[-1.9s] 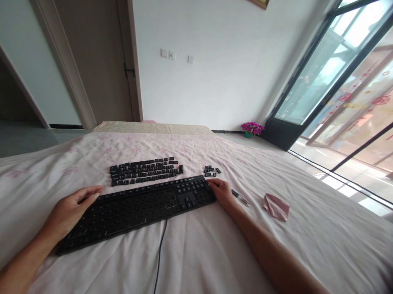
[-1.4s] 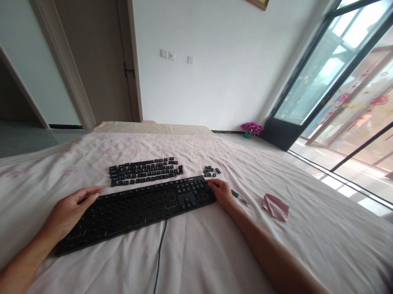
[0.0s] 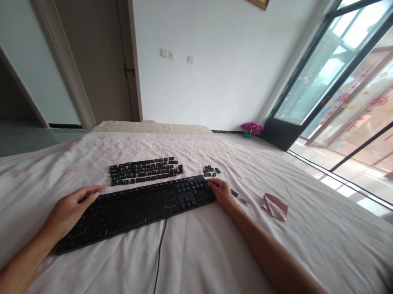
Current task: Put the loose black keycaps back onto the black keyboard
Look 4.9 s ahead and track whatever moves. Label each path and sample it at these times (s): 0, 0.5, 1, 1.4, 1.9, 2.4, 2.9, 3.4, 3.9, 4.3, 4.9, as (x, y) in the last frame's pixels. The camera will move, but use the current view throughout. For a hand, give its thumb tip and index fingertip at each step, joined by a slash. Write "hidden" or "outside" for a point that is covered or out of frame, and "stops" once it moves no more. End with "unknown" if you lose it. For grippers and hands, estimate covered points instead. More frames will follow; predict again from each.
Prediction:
right hand: (209, 183)/(205, 180) (209, 183)/(206, 180) (209, 183)/(206, 181) (209, 183)/(206, 181) (209, 183)/(206, 181) (209, 183)/(205, 181) (209, 183)/(206, 180) (209, 183)/(206, 181) (213, 167)/(210, 166) (207, 165)/(206, 165) (207, 167)/(205, 167)

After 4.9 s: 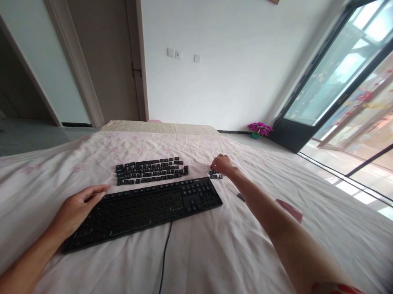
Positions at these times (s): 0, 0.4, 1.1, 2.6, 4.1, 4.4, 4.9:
black keycap: (213, 167) (207, 174) (204, 192) hidden hidden hidden hidden
right hand: (213, 169)/(211, 168) (208, 173)/(206, 171) (205, 195)/(204, 194) (224, 180)/(214, 176) (209, 166)/(207, 163) (205, 166)/(204, 166) (205, 168)/(204, 167)

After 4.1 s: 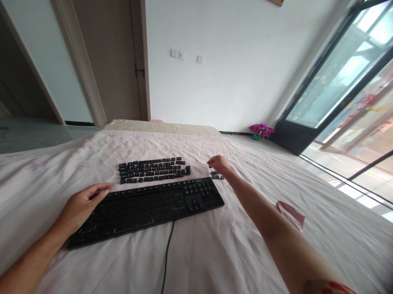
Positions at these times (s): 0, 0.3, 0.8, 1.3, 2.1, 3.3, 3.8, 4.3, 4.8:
black keycap: (210, 166) (206, 168) (206, 169) (212, 187) (212, 192) hidden hidden hidden hidden
right hand: (211, 166)/(209, 164) (207, 167)/(206, 166) (207, 169)/(206, 168) (214, 188)/(212, 186) (212, 193)/(211, 193) (228, 198)/(214, 187) (226, 199)/(215, 194) stops

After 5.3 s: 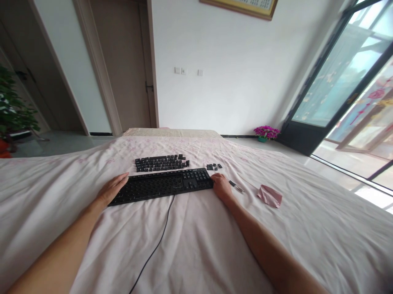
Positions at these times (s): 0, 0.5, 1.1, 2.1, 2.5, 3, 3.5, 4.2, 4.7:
black keycap: hidden hidden hidden hidden hidden (208, 164) (207, 164) (200, 178) (199, 179)
right hand: (216, 183)/(209, 180) (216, 183)/(209, 179) (217, 183)/(209, 179) (216, 173)/(211, 171) (211, 162)/(210, 162) (209, 165)/(208, 165) (208, 164)/(206, 165) (201, 179)/(199, 179) (200, 181)/(198, 180)

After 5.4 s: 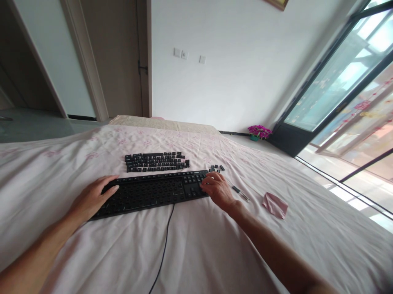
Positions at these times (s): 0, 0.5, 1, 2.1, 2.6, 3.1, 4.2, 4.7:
black keycap: hidden (213, 166) (213, 166) (213, 166) (212, 164) (206, 184) (206, 186) hidden
right hand: (202, 188)/(200, 189) (214, 198)/(199, 188) (221, 172)/(213, 169) (213, 166)/(213, 165) (213, 164)/(212, 163) (207, 186)/(206, 185) (206, 188)/(204, 187) (217, 193)/(201, 188)

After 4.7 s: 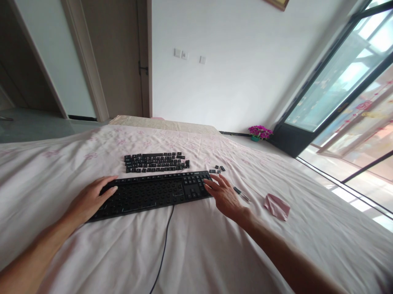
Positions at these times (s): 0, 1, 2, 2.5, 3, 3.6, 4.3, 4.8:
black keycap: (217, 167) (217, 167) (214, 182) (211, 186) (211, 186) (210, 186) (209, 186) hidden
left hand: (116, 187)/(117, 178) (116, 187)/(117, 178) (109, 180)/(113, 175) stops
right hand: (218, 194)/(202, 189) (218, 166)/(217, 166) (214, 184)/(213, 182) (211, 188)/(209, 186) (211, 188)/(209, 188) (211, 188)/(209, 189) (222, 194)/(207, 189) unknown

